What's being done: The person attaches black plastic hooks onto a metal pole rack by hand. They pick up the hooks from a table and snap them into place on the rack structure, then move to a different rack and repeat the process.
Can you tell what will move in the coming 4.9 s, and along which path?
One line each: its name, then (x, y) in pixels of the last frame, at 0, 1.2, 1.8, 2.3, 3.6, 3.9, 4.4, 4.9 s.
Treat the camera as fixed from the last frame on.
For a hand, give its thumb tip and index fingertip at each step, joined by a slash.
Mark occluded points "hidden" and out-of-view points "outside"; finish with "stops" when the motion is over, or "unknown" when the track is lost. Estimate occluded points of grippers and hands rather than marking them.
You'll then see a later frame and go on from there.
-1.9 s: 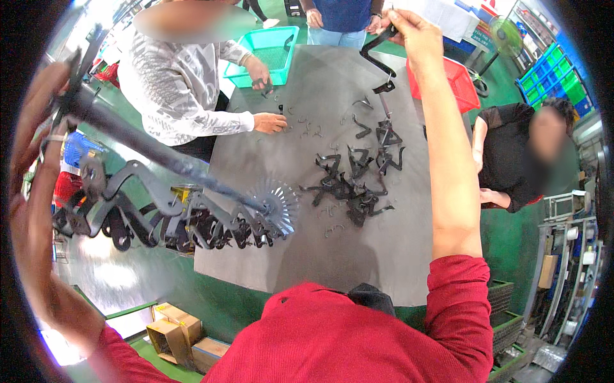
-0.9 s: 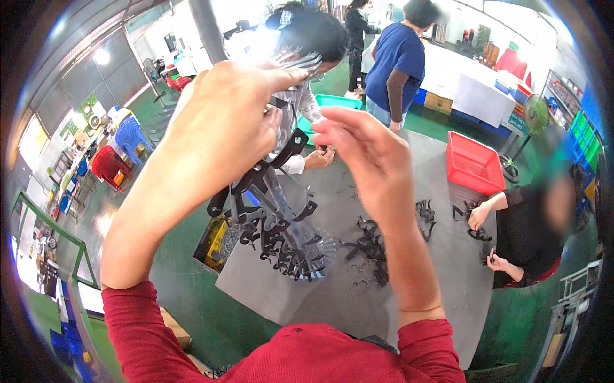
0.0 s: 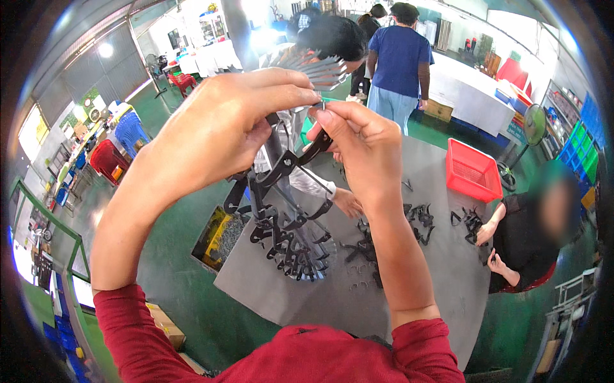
metal pole rack with spoked discs: (286, 191) (277, 176) (269, 197) (253, 188) (268, 184) (255, 179) (246, 194) (239, 205)
chain of black hooks: (312, 168) (387, 217) hidden hidden hidden hidden hidden hidden
chain of black hooks: hidden hidden (288, 178) (287, 182) (337, 184) (349, 196) hidden hidden
left hand: (257, 122)/(315, 96) (243, 108)/(288, 81) (269, 113)/(305, 85) (219, 148)/(285, 96) (200, 116)/(247, 88) (193, 119)/(240, 90) (235, 120)/(273, 93) (235, 140)/(265, 90)
right hand: (322, 112)/(315, 114) (386, 199)/(390, 191) (295, 129)/(288, 122) (293, 127)/(284, 130) (354, 118)/(344, 122) (351, 164)/(350, 167) (344, 157)/(347, 145) (269, 133)/(258, 139)

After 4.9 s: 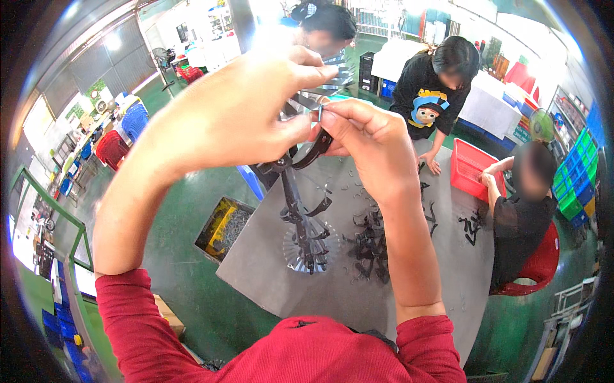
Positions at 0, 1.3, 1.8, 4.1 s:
metal pole rack with spoked discs: (290, 187) hidden (283, 181) (248, 194)
chain of black hooks: (315, 168) (390, 183) (414, 216) hidden
right hand: (326, 112)/(312, 118) (422, 129)/(411, 127) (428, 201)/(427, 198) (322, 180)/(330, 157)

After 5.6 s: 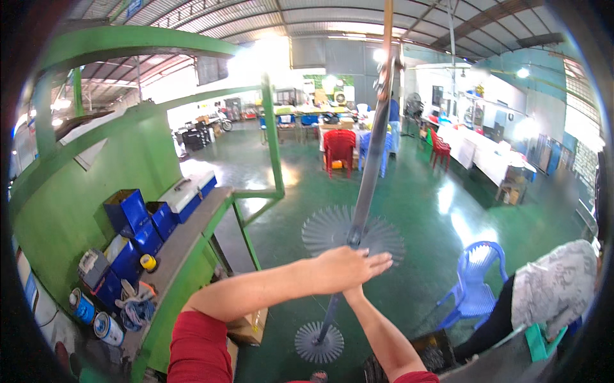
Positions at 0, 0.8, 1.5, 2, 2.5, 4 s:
metal pole rack with spoked discs: (355, 235) (285, 227) (271, 216) (297, 217) hidden hidden
left hand: (354, 274)/(390, 260) (271, 244)/(294, 231) (262, 228)/(277, 220) (309, 235)/(304, 214) (419, 367)/(432, 369) outside
right hand: (333, 262)/(337, 257) (286, 249)/(288, 250) (338, 304)/(341, 302) (376, 354)/(379, 352) outside outside

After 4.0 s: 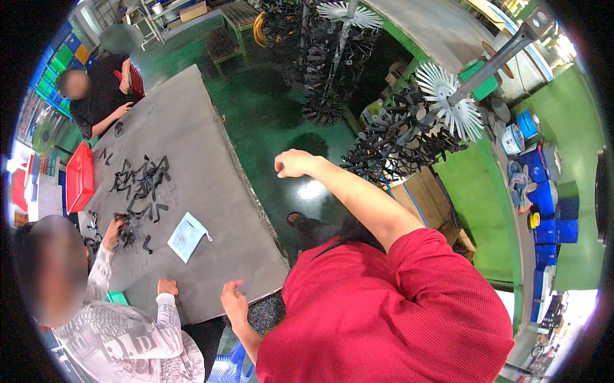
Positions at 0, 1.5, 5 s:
metal pole rack with spoked discs: (422, 123) (438, 115) (128, 235)
left hand: (236, 292)/(239, 283) (274, 259)/(274, 256) (86, 103)/(38, 117)
right hand: (280, 177)/(279, 170) (498, 44)/(493, 48) unknown

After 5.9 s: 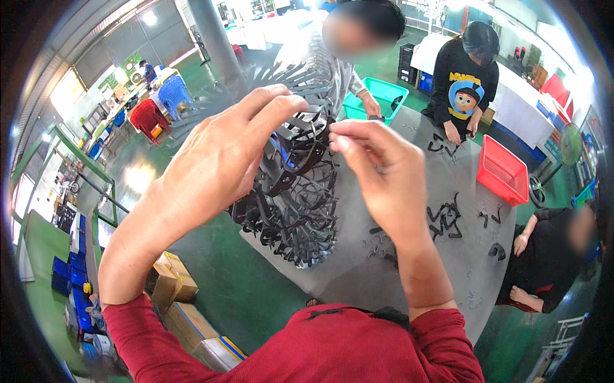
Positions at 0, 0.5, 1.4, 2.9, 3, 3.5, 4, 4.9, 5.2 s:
metal pole rack with spoked discs: (283, 177) (275, 175) (273, 177) (282, 170) (284, 160) (239, 168) (246, 165) (272, 157) (280, 151)
chain of black hooks: (315, 158) (304, 168) (329, 167) (445, 188) (442, 198) hidden hidden hidden hidden
chain of black hooks: hidden hidden hidden hidden hidden hidden (282, 169) (305, 168) (342, 171)
left hand: (247, 145)/(303, 102) (247, 145)/(296, 117) (243, 145)/(299, 117) (210, 136)/(236, 98) (227, 135)/(254, 98) (206, 183)/(248, 105) (234, 152)/(266, 124) (251, 152)/(293, 124) (238, 136)/(282, 107)
right hand: (346, 137)/(340, 126) (310, 134)/(304, 130) (340, 124)/(331, 125) (454, 164)/(456, 165) (449, 177)/(452, 173) (328, 147)/(322, 128) (280, 143)/(273, 136) (308, 135)/(300, 130) (354, 126)/(346, 125)

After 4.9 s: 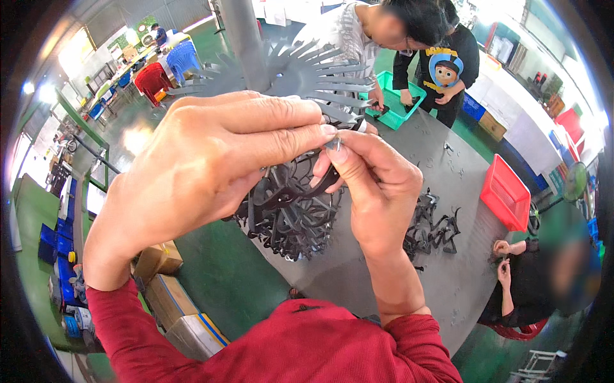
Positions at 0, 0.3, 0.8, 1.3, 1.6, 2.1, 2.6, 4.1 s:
metal pole rack with spoked discs: (283, 172) (294, 164) (297, 157) (284, 167) (272, 172) (256, 170) (266, 164) (245, 173)
chain of black hooks: (321, 184) (362, 190) (415, 174) (405, 184) hidden hidden hidden hidden
chain of black hooks: hidden hidden hidden (327, 159) (306, 167) (296, 173) (347, 180) hidden
left hand: (255, 158)/(320, 133) (240, 135)/(306, 104) (254, 103)/(301, 68) (245, 175)/(313, 77) (240, 148)/(313, 87) (224, 154)/(289, 117) (220, 140)/(280, 98) (197, 181)/(276, 106)
right hand: (334, 146)/(324, 138) (389, 141)/(379, 137) (432, 137)/(429, 135) (413, 148)/(417, 133) (328, 142)/(316, 115) (302, 131)/(290, 127) (375, 120)/(358, 120) (293, 142)/(278, 130)

